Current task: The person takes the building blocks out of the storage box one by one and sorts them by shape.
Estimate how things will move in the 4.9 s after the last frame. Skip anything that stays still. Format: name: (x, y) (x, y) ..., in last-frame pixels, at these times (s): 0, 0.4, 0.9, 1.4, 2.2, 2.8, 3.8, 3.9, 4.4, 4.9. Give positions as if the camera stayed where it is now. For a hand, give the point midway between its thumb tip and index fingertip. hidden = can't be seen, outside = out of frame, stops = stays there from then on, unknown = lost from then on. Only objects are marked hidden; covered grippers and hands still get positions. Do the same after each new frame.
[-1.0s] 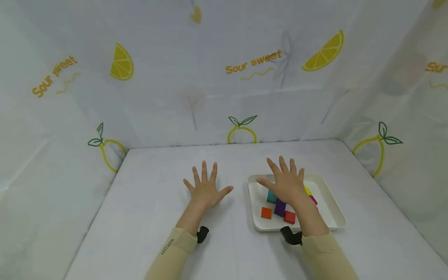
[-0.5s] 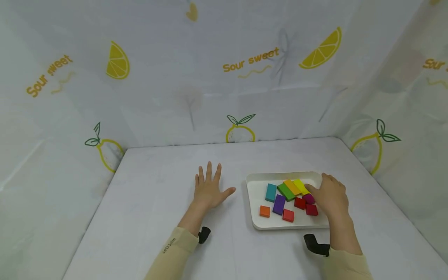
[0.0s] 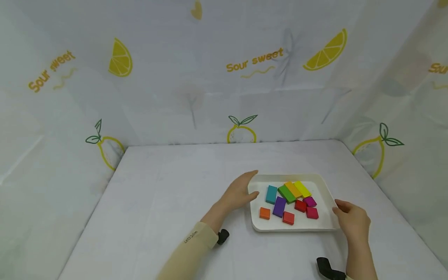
teal rectangular block: (272, 194) (272, 194) (273, 194) (273, 194) (273, 194) (260, 181) (231, 184) (231, 186) stops
left hand: (264, 182) (281, 190) (285, 194) (283, 194) (283, 194) (271, 180) (241, 183) stops

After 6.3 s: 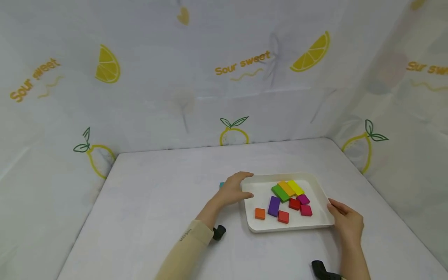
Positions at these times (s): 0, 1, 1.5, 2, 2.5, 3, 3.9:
purple rectangular block: (274, 206) (274, 206) (274, 205) (275, 205) (275, 205) (275, 206) (269, 197)
left hand: (259, 185) (289, 203) (287, 204) (287, 206) (286, 208) (286, 208) (280, 197)

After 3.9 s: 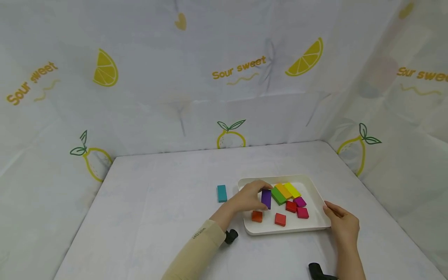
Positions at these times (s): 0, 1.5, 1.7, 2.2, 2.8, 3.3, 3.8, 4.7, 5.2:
purple rectangular block: (266, 199) (210, 191) (210, 191) (213, 194) stops
left hand: (276, 199) (219, 190) (219, 190) (221, 193) (221, 194) (221, 193) (229, 186) (280, 192) (287, 194)

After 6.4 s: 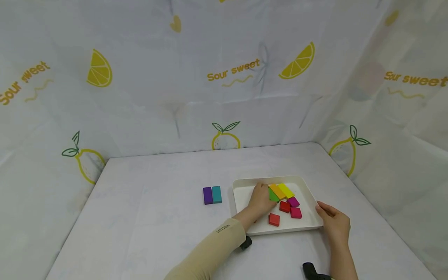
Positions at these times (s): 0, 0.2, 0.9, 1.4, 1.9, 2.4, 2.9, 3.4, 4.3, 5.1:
green rectangular block: (273, 195) (273, 195) (266, 190) (239, 179) (215, 179) (199, 186) (197, 192) (197, 195) stops
left hand: (277, 195) (277, 196) (272, 191) (245, 179) (221, 179) (205, 186) (203, 193) (203, 194) stops

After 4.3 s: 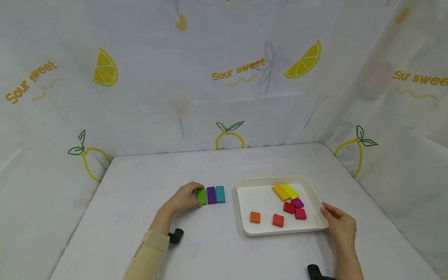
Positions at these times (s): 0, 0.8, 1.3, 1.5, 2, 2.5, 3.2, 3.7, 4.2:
left hand: (208, 197) (208, 196) (209, 196) (210, 194) (225, 187) (256, 187) (287, 187) (293, 188) (292, 190)

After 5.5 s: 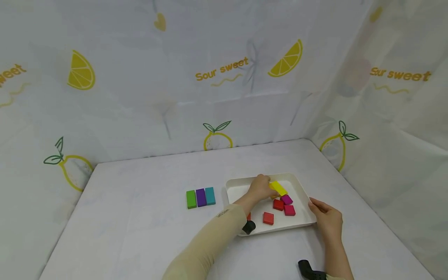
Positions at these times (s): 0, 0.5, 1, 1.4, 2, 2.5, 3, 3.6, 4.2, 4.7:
orange-yellow rectangular block: (273, 191) (272, 190) (273, 191) (273, 191) (273, 191) (273, 192) (267, 183) (243, 177) (214, 181) (189, 190)
left hand: (280, 189) (281, 189) (280, 190) (279, 191) (279, 191) (279, 193) (275, 183) (251, 177) (220, 180) (195, 189)

